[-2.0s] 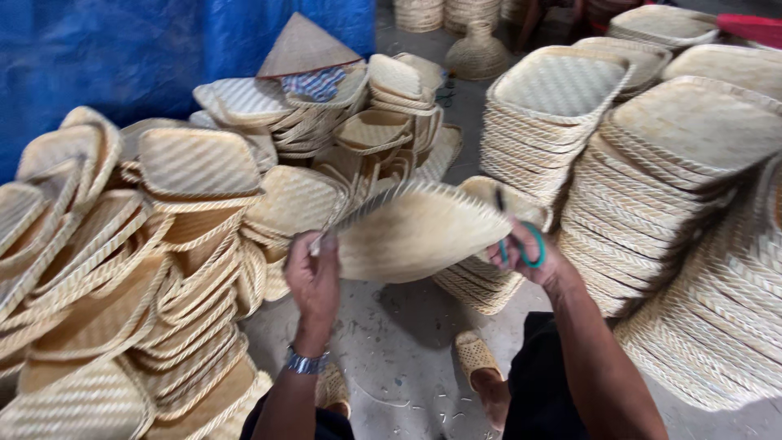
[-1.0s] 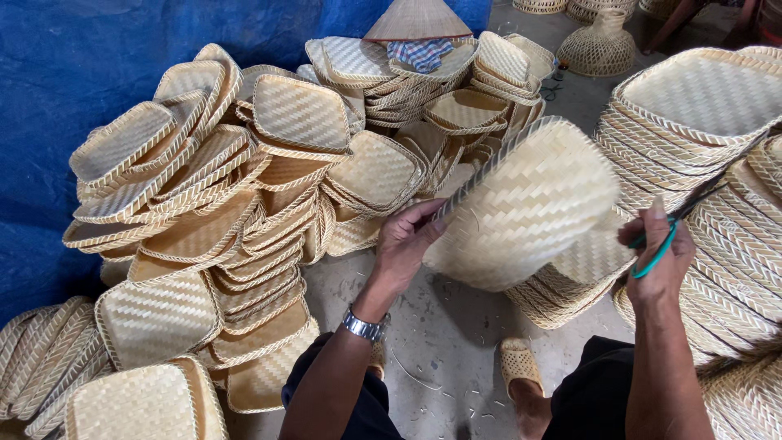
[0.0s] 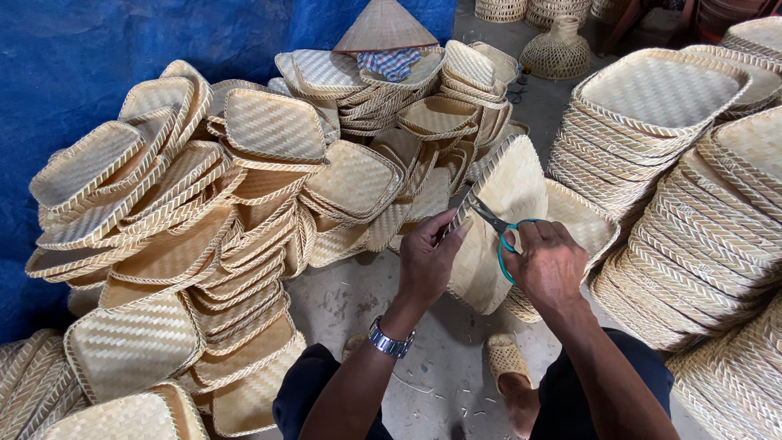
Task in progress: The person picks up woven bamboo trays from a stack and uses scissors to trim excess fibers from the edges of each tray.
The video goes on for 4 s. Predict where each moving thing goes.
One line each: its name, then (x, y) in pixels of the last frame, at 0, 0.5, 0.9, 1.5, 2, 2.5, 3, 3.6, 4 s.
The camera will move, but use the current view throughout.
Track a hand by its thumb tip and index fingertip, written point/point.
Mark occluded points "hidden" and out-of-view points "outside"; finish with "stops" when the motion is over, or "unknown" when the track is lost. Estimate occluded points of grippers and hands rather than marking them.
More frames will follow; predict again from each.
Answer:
green-handled scissors: (502, 231) (498, 232) (491, 232) (487, 222) (496, 209) (495, 213) (571, 204) (550, 215) (569, 208)
square woven bamboo tray: (499, 222) (489, 215) (483, 188) (480, 181) (485, 213) (482, 222) (444, 176) (443, 150) (444, 158)
left hand: (465, 227)/(461, 210) (449, 220)/(448, 204) (431, 211)/(429, 194) (411, 211)/(410, 191) (422, 213)/(426, 198) (422, 215)/(425, 199) (370, 198)/(369, 183) (349, 201)/(352, 184) (381, 210)/(378, 187)
right hand: (507, 232)/(523, 237) (499, 238)/(514, 233) (493, 247)/(511, 243) (495, 235)/(510, 216) (507, 215)/(520, 203) (503, 221)/(515, 211) (539, 203)/(563, 202) (518, 221)/(524, 210) (544, 206)/(544, 207)

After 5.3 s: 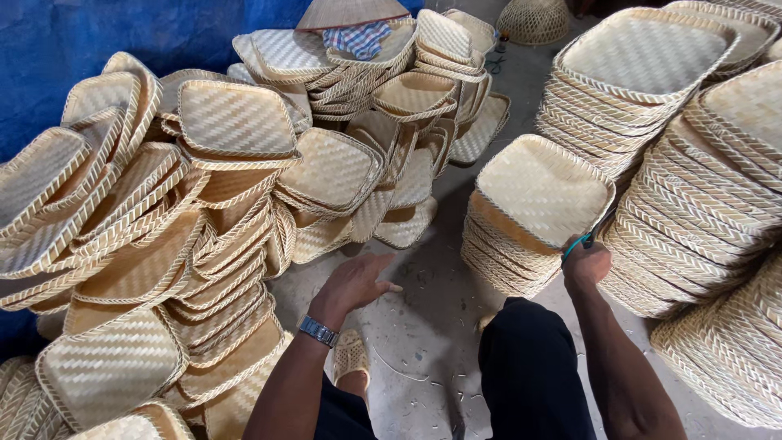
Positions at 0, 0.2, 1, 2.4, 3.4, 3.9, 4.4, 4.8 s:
green-handled scissors: (583, 240) (579, 242) (578, 230) (606, 105) hidden hidden hidden (439, 211)
square woven bamboo tray: (544, 192) (542, 198) (529, 201) (543, 202) stops
square woven bamboo tray: (116, 429) (116, 429) (116, 429) (116, 429) (116, 429) outside (154, 357) (293, 204)
left hand: (395, 290)/(391, 255) (393, 290)/(390, 256) (393, 290)/(390, 254) (397, 296)/(398, 263) (168, 398)/(125, 397) outside outside/(128, 430) (163, 311)/(167, 286)
right hand: (574, 239)/(573, 251) (570, 242)/(573, 254) (568, 228)/(581, 235) (602, 111)/(617, 99) unknown

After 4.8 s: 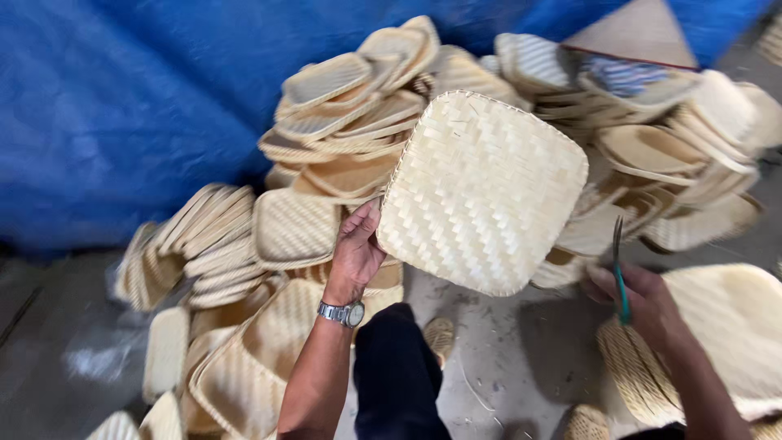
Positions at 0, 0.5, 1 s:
green-handled scissors: (620, 275) (702, 287) (694, 279)
square woven bamboo tray: (481, 192) (620, 202) (653, 249)
left hand: (372, 213)/(383, 198) (481, 192)/(495, 182) (550, 255)/(558, 233)
right hand: (602, 281)/(596, 282) (666, 281)/(659, 275) (667, 268)/(657, 277)

